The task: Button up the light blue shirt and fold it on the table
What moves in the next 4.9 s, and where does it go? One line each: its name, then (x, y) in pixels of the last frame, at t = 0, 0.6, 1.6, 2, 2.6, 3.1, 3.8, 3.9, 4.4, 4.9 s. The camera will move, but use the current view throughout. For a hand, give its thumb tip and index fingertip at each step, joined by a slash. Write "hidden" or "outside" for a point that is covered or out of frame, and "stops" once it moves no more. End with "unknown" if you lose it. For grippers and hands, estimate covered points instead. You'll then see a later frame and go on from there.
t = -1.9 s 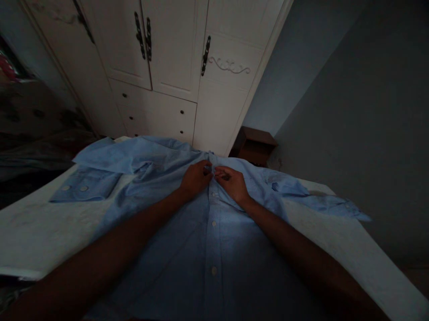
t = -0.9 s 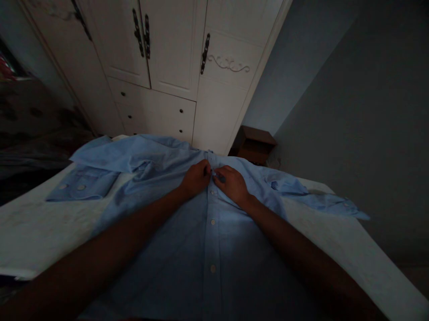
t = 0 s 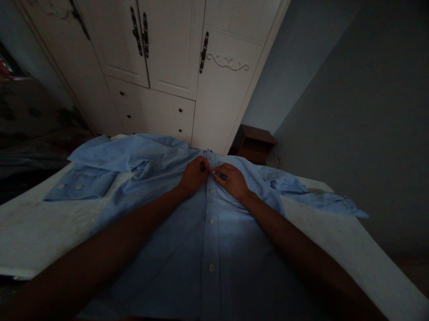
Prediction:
left hand: (211, 170)/(208, 168) (210, 168)/(204, 167) (211, 169)/(203, 167) (210, 169)/(202, 167) (212, 168)/(204, 167) (212, 170)/(218, 170) (212, 169)/(216, 172) stops

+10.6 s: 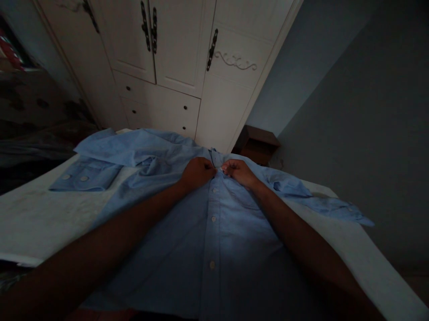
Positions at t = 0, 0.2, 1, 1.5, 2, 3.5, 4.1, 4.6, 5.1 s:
light blue button-up shirt: (213, 218) (213, 219) (216, 219) (219, 218) (221, 220) (217, 223) (216, 218) (212, 232) (212, 232)
left hand: (215, 170)/(213, 175) (214, 171)/(212, 175) (213, 169)/(216, 171) (213, 173)/(215, 173) (215, 173)/(211, 176) (208, 166)/(204, 163) (207, 169)/(203, 159) (146, 207)/(149, 194) unknown
right hand: (222, 167)/(224, 171) (221, 169)/(222, 172) (218, 173)/(217, 173) (220, 176)/(213, 175) (222, 167)/(220, 166) (227, 164)/(224, 165) (226, 163)/(223, 164) (234, 176)/(230, 174) (309, 261)/(308, 239)

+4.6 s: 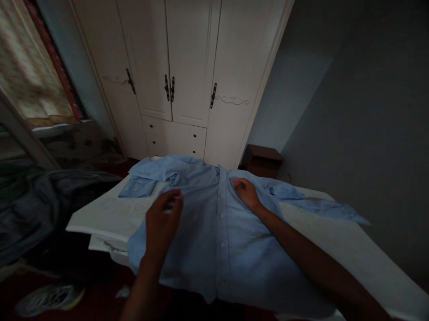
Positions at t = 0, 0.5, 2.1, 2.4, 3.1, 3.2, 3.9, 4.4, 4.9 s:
light blue button-up shirt: (223, 226) (223, 226) (224, 246) (226, 246) (223, 231) stops
right hand: (236, 184)/(233, 183) (297, 243)/(300, 230) outside outside/(306, 313) (231, 183)/(222, 171) (230, 182)/(222, 169) (234, 181)/(230, 180) (240, 180)/(237, 185) (236, 183)/(224, 180)

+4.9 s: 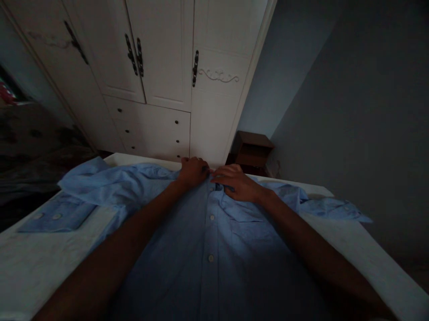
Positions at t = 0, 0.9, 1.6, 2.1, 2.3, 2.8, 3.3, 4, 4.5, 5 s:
light blue button-up shirt: (211, 245) (210, 249) (211, 249) (213, 251) stops
left hand: (210, 169)/(207, 171) (213, 170)/(213, 166) (210, 194)/(207, 191) (211, 195)/(211, 196) (211, 194)/(209, 196) (209, 191)/(211, 193) (203, 196)/(212, 199) (209, 193)/(216, 190) (210, 198)/(215, 184) (216, 201)/(212, 190)
right hand: (226, 188)/(210, 185) (212, 192)/(214, 195) (224, 187)/(219, 185) (226, 182)/(226, 184) (220, 190)/(216, 187) (217, 195)/(216, 197) (217, 199)/(213, 200) (217, 197)/(214, 199) (217, 197)/(211, 191) (217, 198)/(209, 190)

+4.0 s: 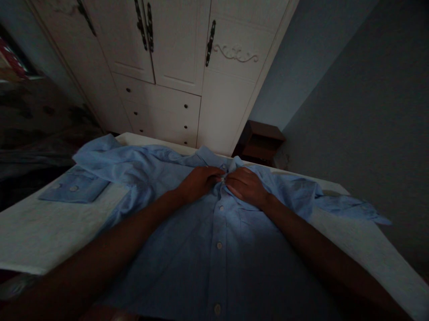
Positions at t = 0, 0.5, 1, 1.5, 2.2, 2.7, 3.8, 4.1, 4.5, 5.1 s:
left hand: (220, 179)/(227, 176) (221, 183)/(227, 170) (227, 187)/(223, 176) (222, 185)/(221, 182) (224, 185)/(223, 178) (220, 184)/(222, 181) (219, 183)/(220, 184) (219, 181)/(219, 183) (219, 183)/(220, 181) (222, 184)/(225, 176)
right hand: (228, 184)/(225, 185) (228, 183)/(222, 177) (227, 184)/(221, 176) (228, 183)/(220, 174) (227, 183)/(220, 171) (224, 182)/(222, 172) (226, 181)/(217, 172) (224, 184)/(216, 171) (225, 183)/(218, 172) (229, 180)/(223, 171)

